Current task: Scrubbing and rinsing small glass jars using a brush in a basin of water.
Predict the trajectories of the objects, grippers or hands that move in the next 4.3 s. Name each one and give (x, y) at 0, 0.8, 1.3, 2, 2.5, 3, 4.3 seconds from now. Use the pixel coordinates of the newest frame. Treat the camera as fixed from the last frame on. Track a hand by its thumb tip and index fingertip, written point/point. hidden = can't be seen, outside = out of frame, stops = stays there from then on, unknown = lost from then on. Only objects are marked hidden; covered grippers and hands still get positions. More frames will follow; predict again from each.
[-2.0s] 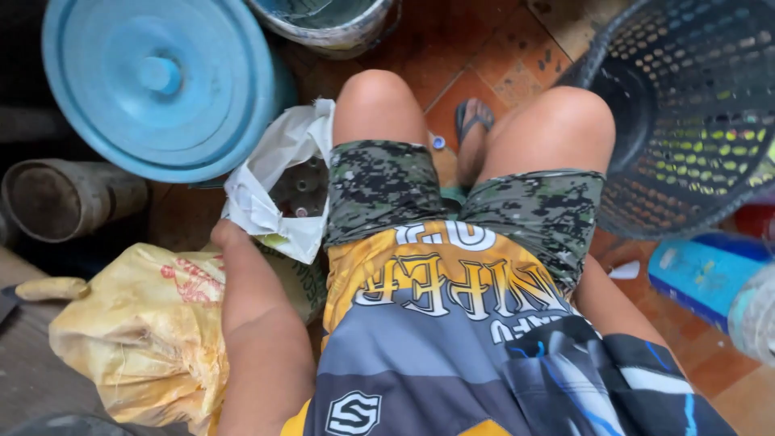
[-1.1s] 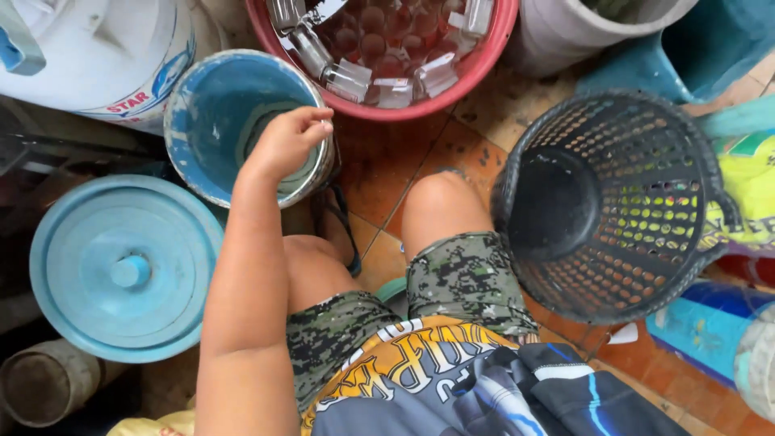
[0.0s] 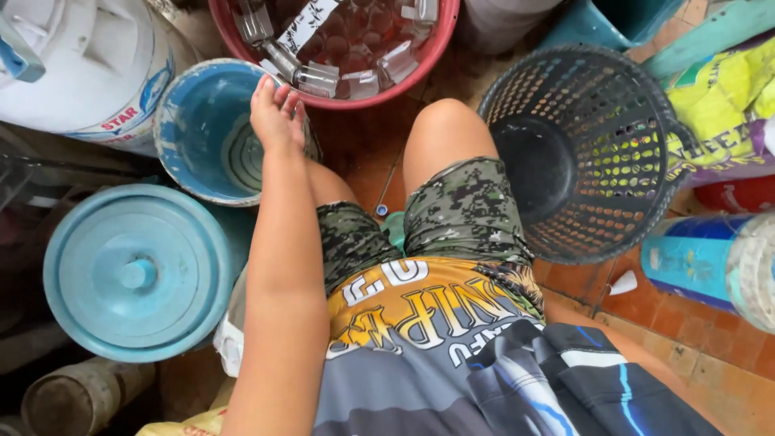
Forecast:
small clear glass jar: (397, 63) (397, 63) (397, 63) (397, 63) (395, 71) (393, 73) outside
translucent white jar label: (396, 55) (396, 55) (396, 55) (396, 55) (392, 65) (389, 69) outside
left hand: (268, 81)/(268, 74) (366, 58)/(363, 50) (370, 50)/(366, 47) outside (318, 19)/(317, 6) (320, 17)/(297, 14) (356, 1)/(356, 7)
right hand: (505, 252)/(501, 247) (508, 45)/(515, 18) unknown

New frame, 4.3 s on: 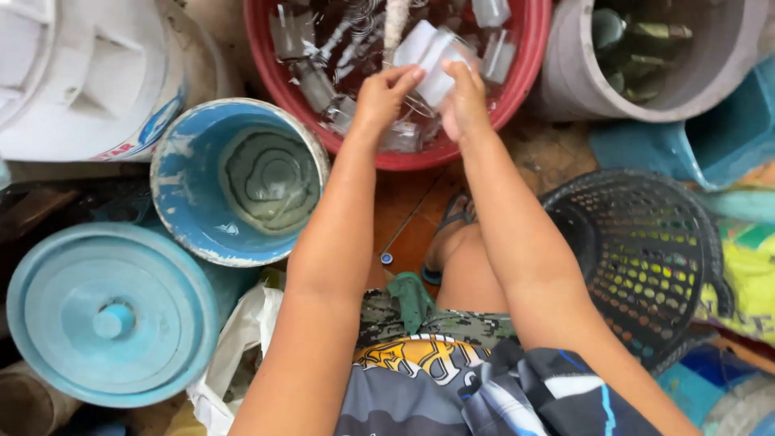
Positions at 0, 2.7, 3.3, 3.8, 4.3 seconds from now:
white string-wrapped bottle brush: (394, 36) (316, 64) (357, 92) (382, 109) (387, 96)
small clear glass jar: (446, 70) hidden (476, 79) (481, 75) (486, 72)
translucent white jar label: (419, 48) (367, 75) (363, 79) (394, 170) (399, 196)
left hand: (422, 73)/(420, 69) (352, 87)/(358, 85) (351, 77)/(351, 63) (383, 166)/(383, 164) (376, 148)/(370, 108)

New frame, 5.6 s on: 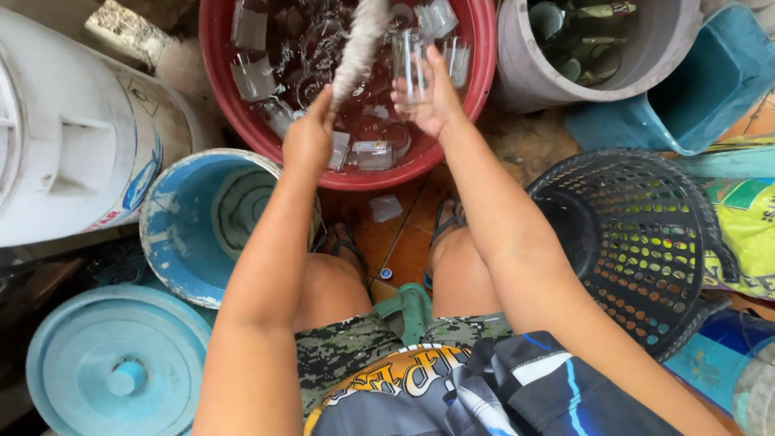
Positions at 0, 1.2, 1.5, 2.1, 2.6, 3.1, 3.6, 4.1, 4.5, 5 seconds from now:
white string-wrapped bottle brush: (352, 67) (354, 59) (336, 107) (395, 87) (406, 72) (412, 129) (358, 85) (401, 122) (321, 112) (404, 111)
small clear glass jar: (413, 69) (419, 51) (426, 47) (434, 62) (430, 69) (423, 47) (423, 51) (428, 76) (433, 74) (434, 69)
left hand: (330, 115)/(333, 89) (340, 99)/(335, 66) (325, 141)/(319, 111) (367, 134)/(366, 96) (385, 122)/(379, 83) (371, 172)/(374, 138) (343, 146)/(331, 108) (357, 168)/(364, 139) (322, 147)/(314, 124) (364, 148)/(364, 112)
right hand: (431, 47)/(408, 61) (443, 28)/(410, 44) (443, 37)/(415, 36) (450, 25)/(424, 36) (446, 34)/(422, 47) (451, 42)/(424, 53) (453, 37)/(411, 52) (454, 47)/(412, 55) (447, 69)/(427, 75) (458, 45)/(432, 56)

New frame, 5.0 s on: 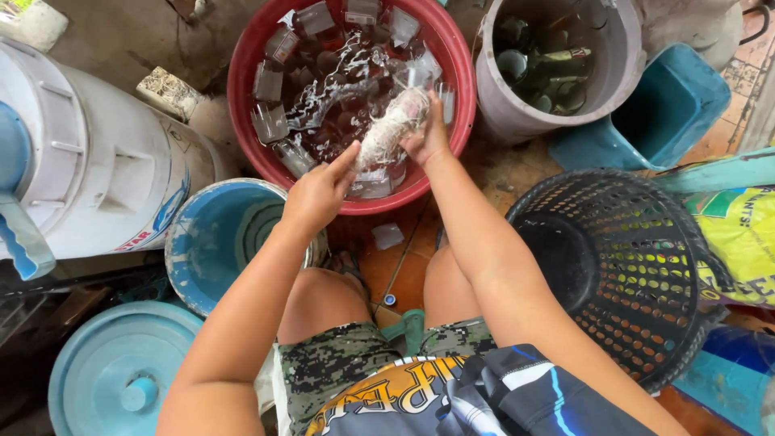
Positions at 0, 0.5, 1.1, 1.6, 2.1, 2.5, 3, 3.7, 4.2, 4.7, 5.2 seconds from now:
white string-wrapped bottle brush: (384, 136) (384, 115) (328, 116) (334, 130) (320, 112) (373, 124) (381, 129) (313, 142) (347, 132) (357, 133) (369, 140)
small clear glass jar: (414, 107) (412, 91) (393, 90) (404, 87) (404, 102) (412, 104) (412, 101) (428, 116) (424, 107) (417, 106) (414, 102)
left hand: (351, 166)/(351, 138) (352, 157)/(356, 127) (320, 153)/(318, 129) (320, 162)/(316, 149) (271, 127)/(295, 116) (336, 161)/(351, 138) (346, 168)/(358, 143) (295, 169)/(310, 153) (307, 159)/(320, 139) (308, 162)/(333, 137) (338, 162)/(353, 163)
right hand: (432, 86)/(413, 97) (425, 87)/(413, 92) (415, 94)/(395, 91) (431, 95)/(418, 99) (428, 87)/(417, 96) (427, 86)/(409, 90) (419, 84)/(410, 81) (442, 102)/(443, 105) (450, 92)/(440, 99) (423, 89)/(435, 89) (431, 86)/(414, 87)

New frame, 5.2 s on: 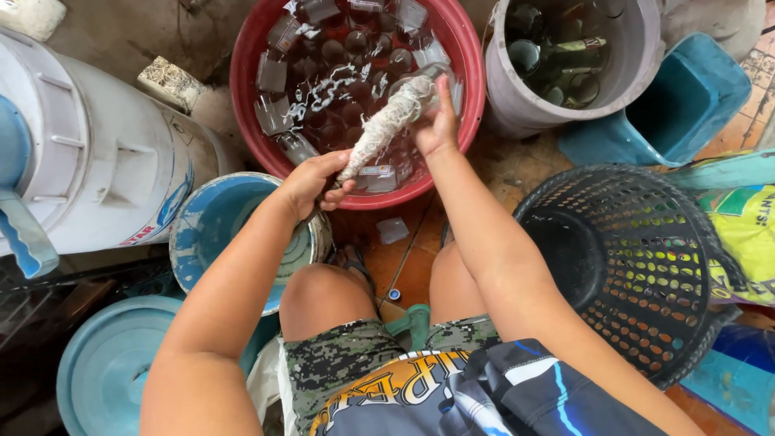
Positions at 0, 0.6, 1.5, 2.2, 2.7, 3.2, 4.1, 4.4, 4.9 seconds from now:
white string-wrapped bottle brush: (379, 133) (408, 129) (394, 126) (367, 117) (323, 104) (346, 103) (342, 111) (376, 101) (387, 115)
small clear glass jar: (425, 93) (431, 86) (427, 90) (410, 93) (443, 107) (414, 137) (407, 107) (421, 89) (418, 88)
left hand: (348, 156)/(363, 157) (375, 173)/(385, 145) (360, 166)/(367, 138) (334, 145)/(347, 121) (311, 148)/(306, 126) (332, 141)/(326, 121) (340, 152)/(339, 128) (357, 144)/(353, 115) (356, 157)/(357, 127)
right hand: (444, 77)/(425, 78) (457, 78)/(418, 61) (435, 79)/(421, 66) (429, 78)/(427, 69) (445, 90)/(459, 96) (428, 115)/(448, 131) (418, 94)/(422, 106) (405, 96)/(434, 80) (428, 79)/(414, 93)

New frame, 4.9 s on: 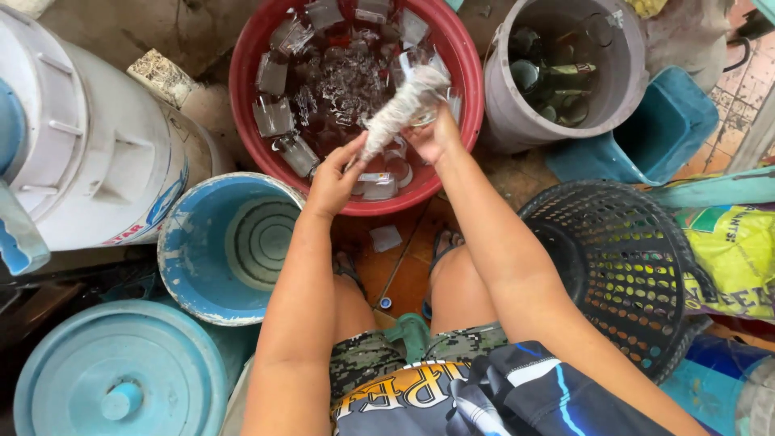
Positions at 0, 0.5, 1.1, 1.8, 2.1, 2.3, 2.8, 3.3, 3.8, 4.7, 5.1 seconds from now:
white string-wrapped bottle brush: (391, 119) (354, 94) (369, 102) (361, 103) (357, 111) (384, 133) (304, 105) (312, 112) (321, 124) (314, 129) (329, 130)
small clear glass jar: (420, 94) (423, 84) (429, 83) (429, 90) (420, 112) (426, 120) (421, 110) (645, 245) (528, 294) (517, 266) hidden
left hand: (359, 159)/(361, 128) (339, 150)/(331, 119) (346, 154)/(343, 126) (344, 149)/(338, 123) (343, 154)/(338, 128) (351, 166)/(350, 138) (298, 152)/(284, 132) (305, 157)/(294, 137) (309, 165)/(302, 145) (305, 165)/(294, 138) (310, 176)/(314, 140)
right hand: (431, 86)/(416, 99) (447, 86)/(425, 83) (457, 84)/(416, 80) (451, 82)/(420, 78) (442, 94)/(398, 108) (448, 109)/(403, 120) (437, 90)/(394, 117) (612, 264)/(623, 228) (514, 297)/(537, 293) (545, 217)/(589, 202) (389, 191)/(385, 166)

